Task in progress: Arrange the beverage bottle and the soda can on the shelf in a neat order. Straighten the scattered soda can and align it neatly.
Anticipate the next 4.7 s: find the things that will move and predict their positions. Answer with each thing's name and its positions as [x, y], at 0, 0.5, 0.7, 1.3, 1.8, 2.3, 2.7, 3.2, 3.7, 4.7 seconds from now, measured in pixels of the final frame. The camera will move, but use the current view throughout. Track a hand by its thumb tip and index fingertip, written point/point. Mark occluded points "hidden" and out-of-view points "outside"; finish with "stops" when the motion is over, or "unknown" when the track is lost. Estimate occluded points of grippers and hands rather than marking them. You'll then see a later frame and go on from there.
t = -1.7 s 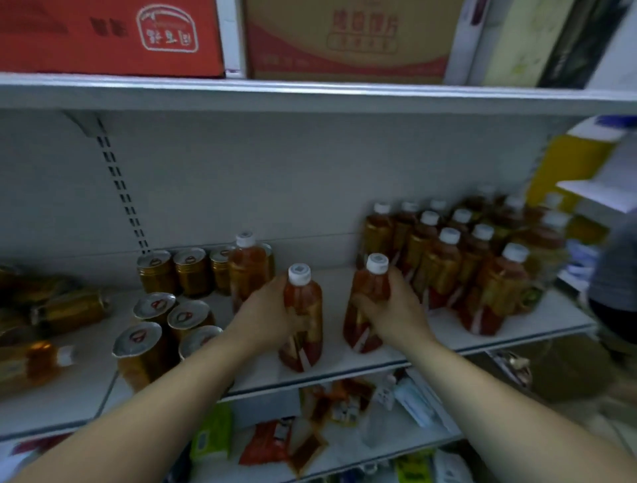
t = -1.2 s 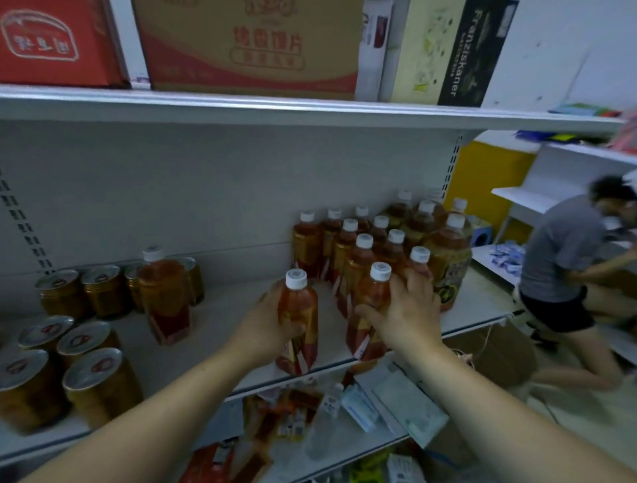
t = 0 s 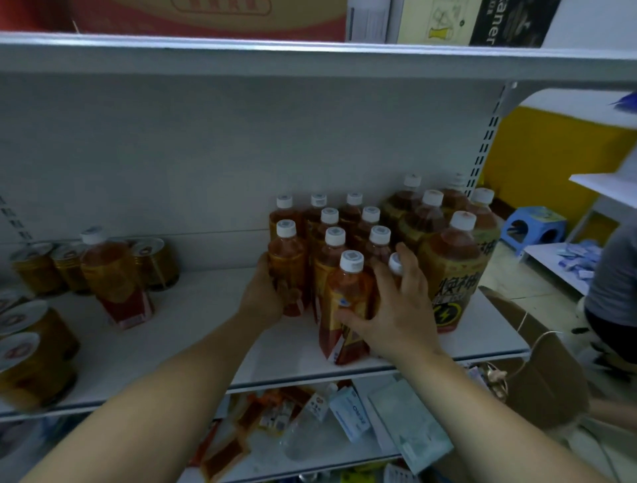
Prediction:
amber tea bottle with white cap: [288, 269] [292, 256] stops
amber tea bottle with white cap: [115, 279] [115, 279] [115, 279] [115, 279] [116, 279] [120, 299] [148, 302] [218, 307] [296, 283] [322, 262]
gold soda can: outside outside outside outside outside [18, 282] stops
gold soda can: [35, 324] [35, 324] [35, 324] [35, 324] [40, 316] [59, 277] stops
gold soda can: outside outside outside hidden hidden outside [2, 319] stops
gold soda can: [25, 372] [25, 372] [25, 372] [25, 372] [40, 364] [81, 311] [54, 298] [74, 307] stops
left hand: [296, 292]/[281, 253] [312, 283]/[281, 253] [266, 290]/[245, 253] [37, 333]/[27, 292] [31, 355]/[40, 300] [64, 302]/[60, 266] [90, 323]/[83, 269] [212, 346]/[203, 299] [297, 323]/[286, 275] outside
right hand: [334, 310]/[370, 254] [339, 308]/[374, 262] [341, 313]/[377, 256] [66, 293]/[118, 240] [85, 280]/[127, 243] [87, 305]/[124, 260] [114, 303]/[155, 258] [196, 272]/[241, 231] [321, 243]/[345, 231] outside/[47, 259]

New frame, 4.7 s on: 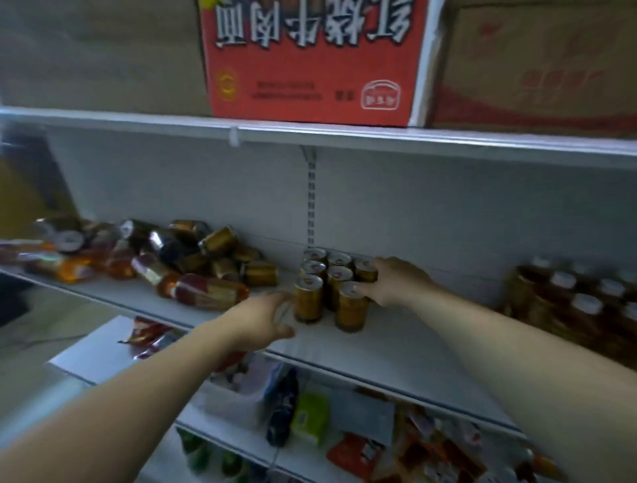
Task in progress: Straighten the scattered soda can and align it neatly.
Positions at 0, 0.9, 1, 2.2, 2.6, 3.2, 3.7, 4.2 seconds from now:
amber tea bottle with white cap: [154, 272] [150, 273] [152, 273] [151, 264] [154, 267] [191, 277] [339, 332] [440, 349]
amber tea bottle with white cap: [207, 292] [200, 290] [200, 290] [169, 269] [159, 259] [193, 273] [392, 362] [552, 401]
left hand: [298, 327]/[296, 290] [135, 280]/[149, 254] [144, 269]/[153, 254] [153, 273]/[155, 247] [159, 277]/[158, 254] [193, 289]/[198, 264] [344, 353]/[349, 308] [446, 370]/[441, 327]
right hand: [349, 285]/[366, 265] [211, 311]/[228, 279] [212, 311]/[228, 279] [186, 277]/[214, 224] [168, 276]/[186, 244] [211, 280]/[240, 261] [396, 352]/[451, 333] [527, 388]/[583, 368]

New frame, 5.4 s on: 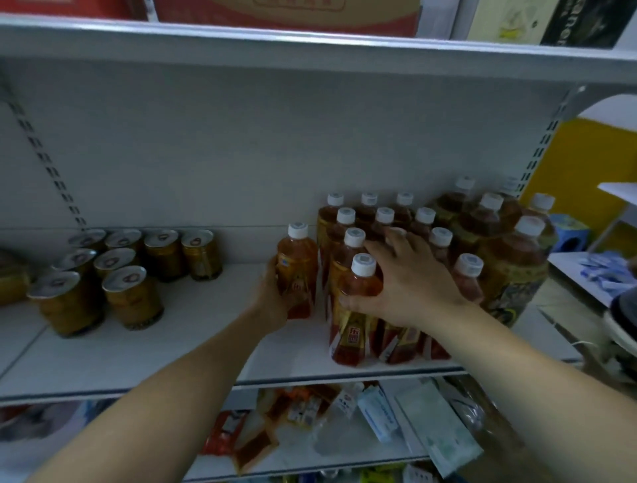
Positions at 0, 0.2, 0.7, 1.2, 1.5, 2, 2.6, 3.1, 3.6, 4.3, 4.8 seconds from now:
amber tea bottle with white cap: [297, 271] [300, 253] [299, 234] stops
gold soda can: outside outside outside outside outside outside outside outside outside outside [51, 356]
gold soda can: outside outside outside outside outside outside outside outside outside outside [141, 369]
left hand: [304, 294]/[282, 256] [307, 276]/[286, 240] [307, 258]/[296, 240] [370, 337]/[337, 298] [348, 338]/[321, 288] outside outside outside outside outside [32, 392]/[45, 328]
right hand: [340, 298]/[362, 234] [341, 297]/[362, 243] [340, 296]/[359, 245] [367, 242]/[372, 248] [365, 244]/[373, 254] [74, 255]/[127, 237] outside outside outside outside [112, 368]/[152, 326]

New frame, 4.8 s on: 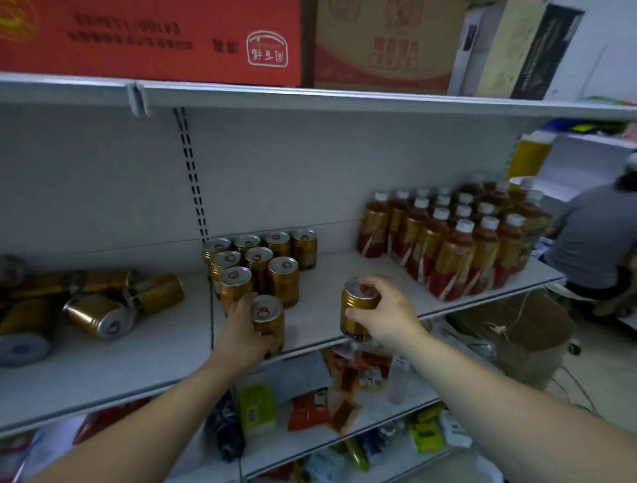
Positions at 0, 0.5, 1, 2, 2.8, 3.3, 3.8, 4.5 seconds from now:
gold soda can: [268, 324] [245, 315] [245, 319] [238, 316] stops
gold soda can: [359, 309] [319, 278] [297, 281] [285, 279] [284, 259] stops
gold soda can: [24, 332] [24, 332] [24, 332] [24, 332] [24, 332] [24, 332] [18, 329] [23, 312]
gold soda can: [99, 316] [99, 316] [99, 316] [99, 316] [99, 316] [99, 316] [106, 316] [141, 283]
left hand: [284, 342]/[268, 300] [260, 327]/[229, 287] [255, 326]/[230, 270] [247, 326]/[227, 268] [208, 306]/[173, 275] [35, 366]/[0, 325] [41, 335]/[13, 321] [19, 312]/outside
right hand: [346, 309]/[356, 280] [309, 283]/[315, 261] [286, 289]/[288, 266] [265, 289]/[268, 248] [246, 248]/[247, 225] [93, 335]/[109, 293] [88, 338]/[115, 304] [131, 271]/[144, 246]

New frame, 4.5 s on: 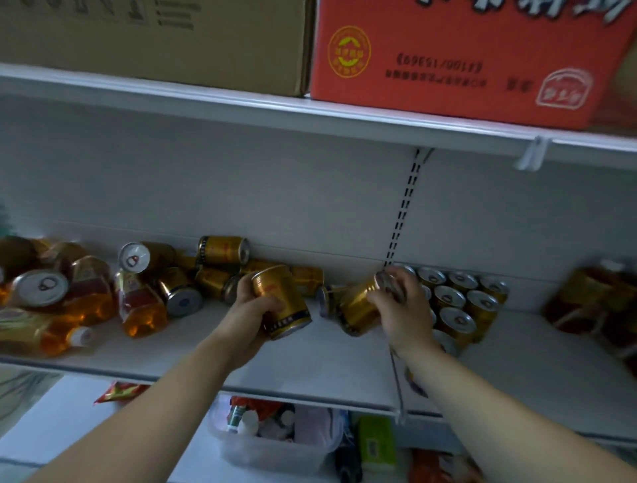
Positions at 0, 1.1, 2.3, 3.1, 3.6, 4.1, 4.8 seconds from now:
gold soda can: [281, 301] [504, 348] [494, 342] stops
gold soda can: [369, 303] [529, 332] [506, 314] [508, 310] stops
gold soda can: [218, 284] [218, 284] [218, 284] [218, 284] [218, 284] [230, 284] [245, 313]
gold soda can: [336, 300] [336, 300] [336, 300] [336, 300] [342, 301] [332, 312] [311, 313]
left hand: [283, 302]/[269, 270] [507, 348]/[504, 308] [485, 323]/[437, 285] [470, 343]/[442, 300] [274, 326]/[259, 286] [252, 301]/[241, 268] [249, 325]/[247, 283]
right hand: [368, 291]/[381, 270] [524, 332]/[533, 317] [492, 302]/[482, 284] [473, 307]/[468, 284] [341, 307]/[345, 275] [315, 321]/[337, 296] [307, 331]/[316, 289]

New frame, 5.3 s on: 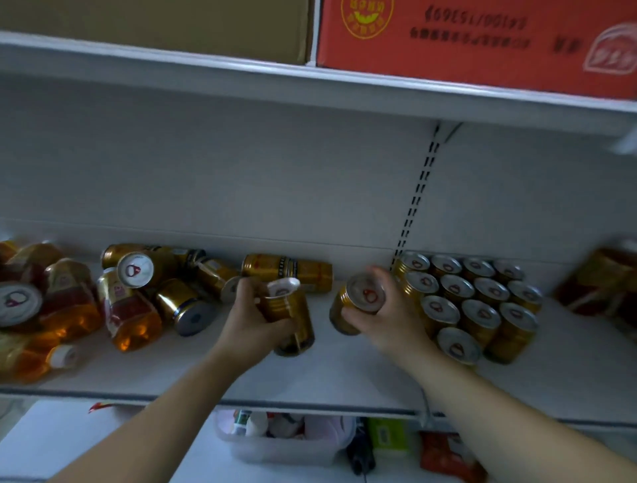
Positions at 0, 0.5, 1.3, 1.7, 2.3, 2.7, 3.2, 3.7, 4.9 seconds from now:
gold soda can: [288, 317] [491, 312] [503, 370] [509, 369] [506, 387] hidden hidden hidden hidden
gold soda can: [357, 303] [565, 292] [553, 336] [563, 344] hidden hidden hidden hidden hidden
gold soda can: outside outside outside outside outside outside outside outside [390, 395]
gold soda can: [16, 303] [16, 303] [16, 303] [16, 303] [16, 303] [16, 303] [10, 304] [12, 300] [490, 474]
left hand: [297, 327]/[273, 292] [513, 328]/[486, 265] [516, 388]/[496, 313] [539, 378]/[486, 312] [339, 349]/[314, 300] [86, 380]/[65, 330] outside outside [414, 415]/[406, 326]
right hand: [342, 307]/[360, 268] [547, 270]/[577, 241] [539, 334]/[539, 298] [543, 334]/[519, 288] [388, 309]/[391, 276] [189, 308]/[215, 279] [4, 299]/[26, 257] outside/[3, 264] [476, 430]/[527, 405]

